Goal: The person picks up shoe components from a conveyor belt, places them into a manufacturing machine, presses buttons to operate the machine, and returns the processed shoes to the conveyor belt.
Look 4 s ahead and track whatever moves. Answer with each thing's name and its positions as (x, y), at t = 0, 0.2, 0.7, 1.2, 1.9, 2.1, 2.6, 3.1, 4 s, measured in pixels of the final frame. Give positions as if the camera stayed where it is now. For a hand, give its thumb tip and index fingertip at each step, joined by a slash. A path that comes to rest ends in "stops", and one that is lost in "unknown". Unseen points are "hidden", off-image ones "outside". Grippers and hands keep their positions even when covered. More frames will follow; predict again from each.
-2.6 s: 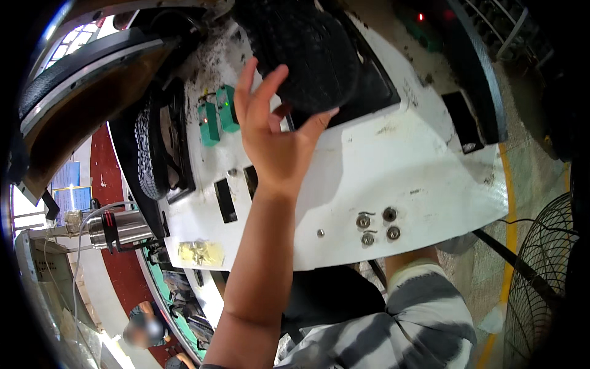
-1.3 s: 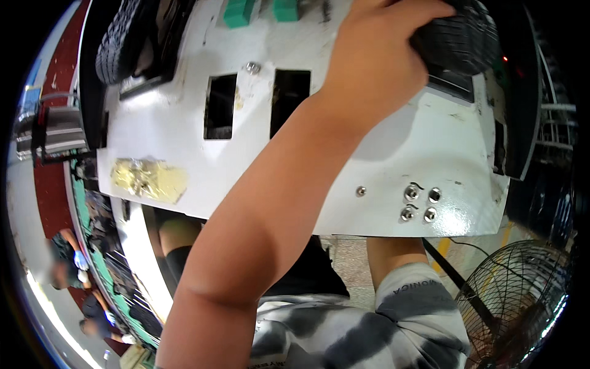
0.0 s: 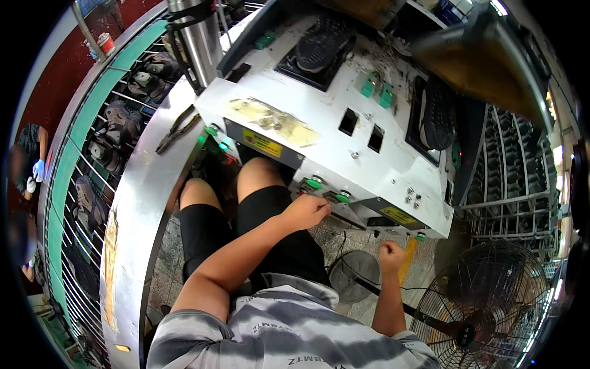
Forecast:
brown and black sneaker on green last: (323, 44) (323, 44) (346, 56) (346, 64) (92, 279) (97, 250) (84, 206) stops
brown and black sneaker on green last: (81, 270) (81, 270) (81, 270) (81, 270) (81, 270) (81, 270) (81, 270) (84, 266) (149, 259)
left hand: (326, 207)/(325, 209) (282, 189)/(283, 190) (250, 167)/(254, 165) (241, 166)/(245, 152) (98, 293)/(96, 293) (102, 258)/(94, 259) (98, 210)/(84, 215) (94, 272)/(82, 278) (88, 261)/(90, 253)
right hand: (385, 244)/(384, 243) (335, 221)/(335, 218) (333, 37)/(370, 33) (327, 83)/(354, 77) (169, 203)/(163, 190) (202, 193)/(199, 183) (234, 198)/(234, 193) (246, 196)/(245, 193) (165, 260)/(146, 238)

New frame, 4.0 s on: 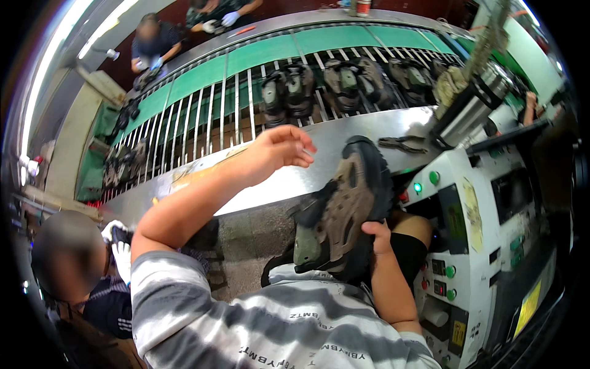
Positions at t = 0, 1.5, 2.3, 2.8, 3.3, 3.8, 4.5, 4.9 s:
brown and black sneaker on green last: (525, 294) (525, 294) (525, 294) (525, 294) (525, 293) (534, 302) (443, 211) (234, 162)
brown and black sneaker on green last: (348, 208) (540, 198) (518, 199) (520, 191) (520, 191) hidden hidden hidden
left hand: (300, 147)/(310, 145) (329, 187)/(331, 186) (326, 186)/(327, 187) (355, 177)/(358, 171) (408, 198)/(413, 199) (383, 213)/(386, 213) (366, 218)/(394, 189) (230, 177)/(219, 169)
right hand: (367, 225)/(355, 191) (547, 182)/(559, 190) (524, 181)/(528, 192) (516, 213)/(524, 212) (522, 289)/(534, 296) (525, 302)/(530, 317) (410, 265)/(424, 237) (354, 228)/(354, 221)

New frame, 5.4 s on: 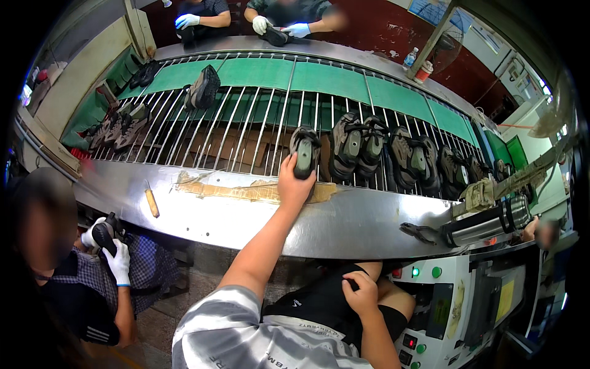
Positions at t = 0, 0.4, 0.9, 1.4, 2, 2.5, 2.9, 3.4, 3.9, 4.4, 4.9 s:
brown and black sneaker on green last: (304, 152) (310, 130) (316, 142) stops
brown and black sneaker on green last: (203, 89) (203, 89) (203, 89) (205, 87) (211, 138) (378, 292) (404, 344) (404, 341) (403, 336) (397, 335) (392, 330)
left hand: (312, 172)/(295, 153) (315, 158)/(301, 135) (216, 106)/(215, 97) (208, 96)/(208, 90) (185, 145)/(193, 135) (314, 293)/(359, 297) (385, 331)/(397, 321) (387, 340)/(403, 325) (397, 335)/(394, 327) (395, 319)/(398, 316) (403, 312)/(396, 306)
right hand: (346, 281)/(347, 277) (292, 206)/(296, 206) (292, 199)/(298, 204) (287, 201)/(293, 205) (284, 195)/(288, 196) (381, 293)/(359, 270) (400, 342)/(388, 322) (398, 341)/(387, 321) (399, 337)/(386, 320) (396, 336)/(385, 320) (386, 339)/(382, 318)

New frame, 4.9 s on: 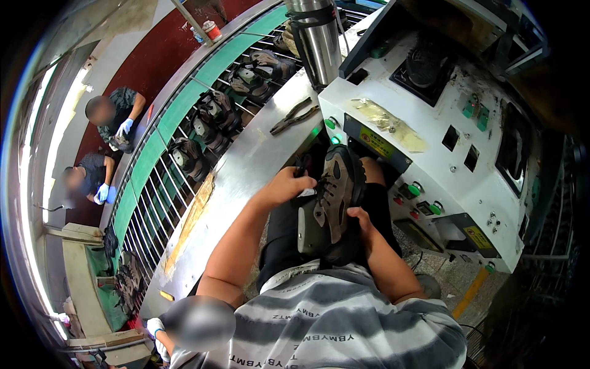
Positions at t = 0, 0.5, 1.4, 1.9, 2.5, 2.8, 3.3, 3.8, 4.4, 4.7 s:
brown and black sneaker on green last: (428, 61) (428, 61) (428, 61) (428, 61) (428, 61) (428, 61) (428, 61) (437, 60) (374, 111) (201, 197)
brown and black sneaker on green last: (334, 203) (367, 222) (535, 148) (522, 147) (525, 147) (525, 147) (525, 147) hidden hidden hidden
left hand: (312, 183)/(310, 183) (347, 191)/(346, 199) (325, 199)/(327, 196) (322, 200)/(328, 199) (404, 224)/(403, 223) (425, 213)/(423, 215) (348, 180)/(351, 183) (349, 160)/(355, 162) (303, 167)/(300, 139) (193, 238)/(198, 219)
right hand: (348, 213)/(331, 201) (389, 229)/(361, 213) (537, 136)/(548, 132) (523, 135)/(535, 128) (498, 271)/(494, 276) (487, 271)/(483, 276) (408, 112)/(418, 88) (425, 52)/(449, 42) (371, 159)/(370, 131) (228, 216)/(216, 199)

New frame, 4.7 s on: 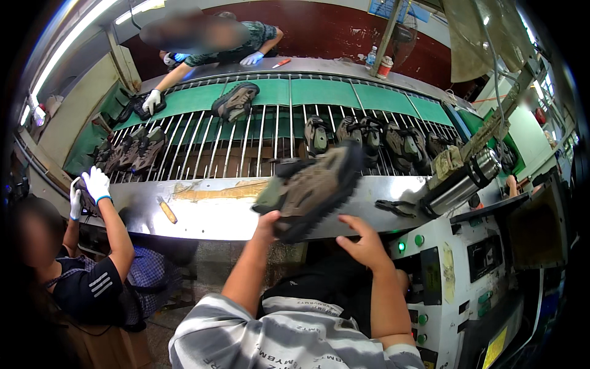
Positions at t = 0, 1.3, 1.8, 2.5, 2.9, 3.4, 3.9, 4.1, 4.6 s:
brown and black sneaker on green last: (312, 192) (289, 145) stops
brown and black sneaker on green last: hidden (194, 144) (194, 144) (210, 160) (208, 160) (215, 162) (344, 264) (398, 279) (500, 267)
left hand: (277, 214)/(287, 201) (275, 161)/(267, 146) (278, 129)/(276, 133) (223, 178)/(211, 186) (200, 175)/(200, 183) (181, 163)/(182, 169) (304, 238)/(293, 237) (365, 267)/(355, 253) (277, 219)/(270, 224)
right hand: (340, 239)/(342, 218) (281, 199)/(284, 198) (281, 200)/(283, 200) (277, 201)/(279, 200) (280, 207)/(282, 207) (323, 255)/(319, 253) (369, 260)/(337, 248) (412, 294)/(392, 262) (506, 265)/(511, 267)

